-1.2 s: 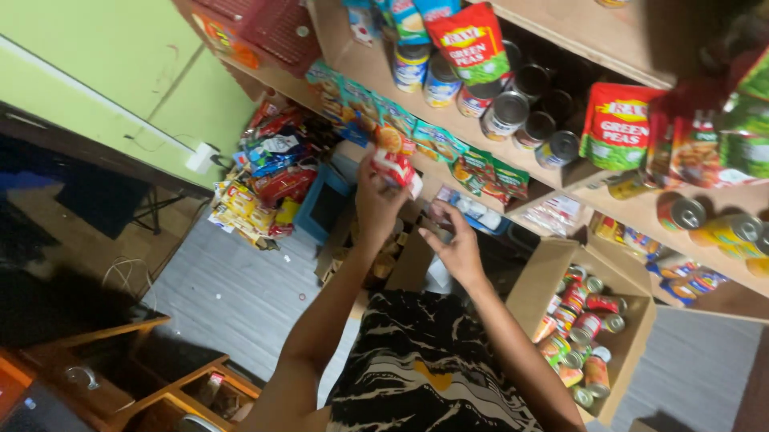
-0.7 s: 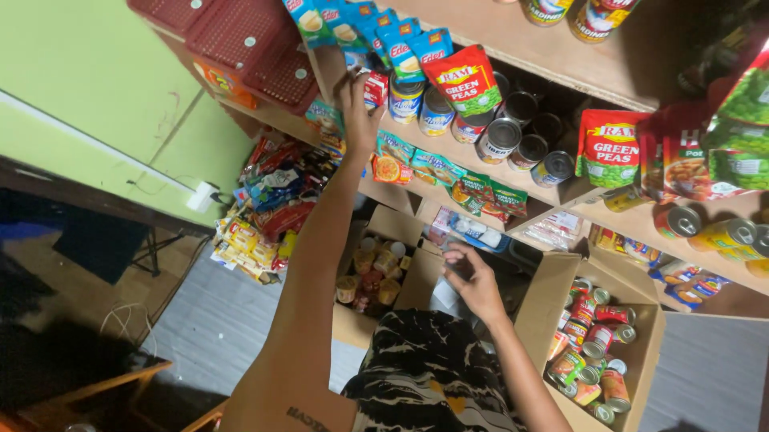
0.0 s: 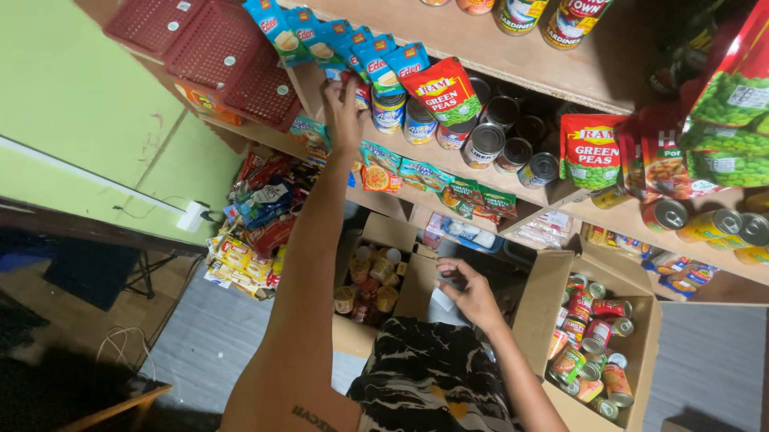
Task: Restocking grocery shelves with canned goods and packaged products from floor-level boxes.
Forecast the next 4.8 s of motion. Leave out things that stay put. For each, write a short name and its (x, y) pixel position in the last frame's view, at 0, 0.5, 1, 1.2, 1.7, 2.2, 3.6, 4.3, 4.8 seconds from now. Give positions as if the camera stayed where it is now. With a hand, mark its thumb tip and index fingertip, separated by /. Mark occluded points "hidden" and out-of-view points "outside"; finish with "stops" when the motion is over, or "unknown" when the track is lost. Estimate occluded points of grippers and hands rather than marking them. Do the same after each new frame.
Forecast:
small red and white carton: (358, 94) (362, 97) hidden hidden hidden hidden hidden (382, 114) (382, 114)
left hand: (368, 114)/(355, 76) (367, 112)/(353, 80) (372, 157)/(355, 130) (403, 212)/(385, 183) (540, 344)/(549, 325) (591, 387)/(608, 363) (630, 334)/(630, 312) (646, 221)/(651, 185) (690, 110)/(742, 55)
right hand: (437, 284)/(439, 264) (442, 284)/(445, 265) (472, 290)/(478, 273) (497, 311)/(503, 298) (559, 380)/(564, 366) (593, 411)/(599, 398) (609, 388)/(609, 372) (554, 324)/(560, 304) (533, 315)/(543, 294)

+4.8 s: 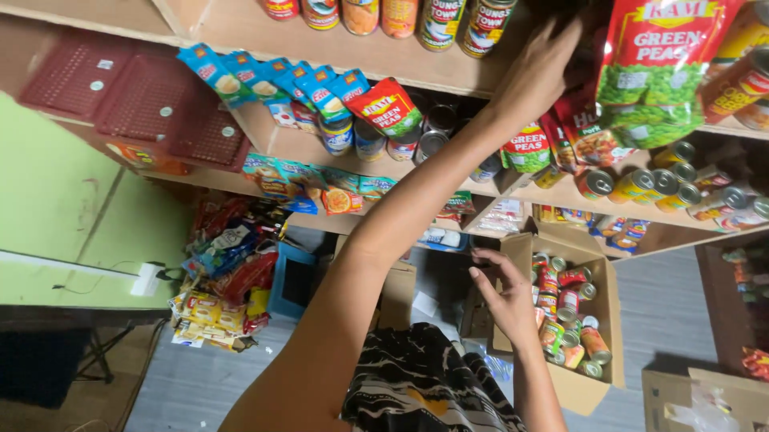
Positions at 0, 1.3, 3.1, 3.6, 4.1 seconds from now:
green sardine can: hidden (563, 18) (563, 18) (554, 16) (541, 13)
right hand: (472, 273)/(476, 253) (413, 284)/(412, 265) (431, 255)/(437, 229) (463, 228)/(474, 196) (472, 196)/(485, 170)

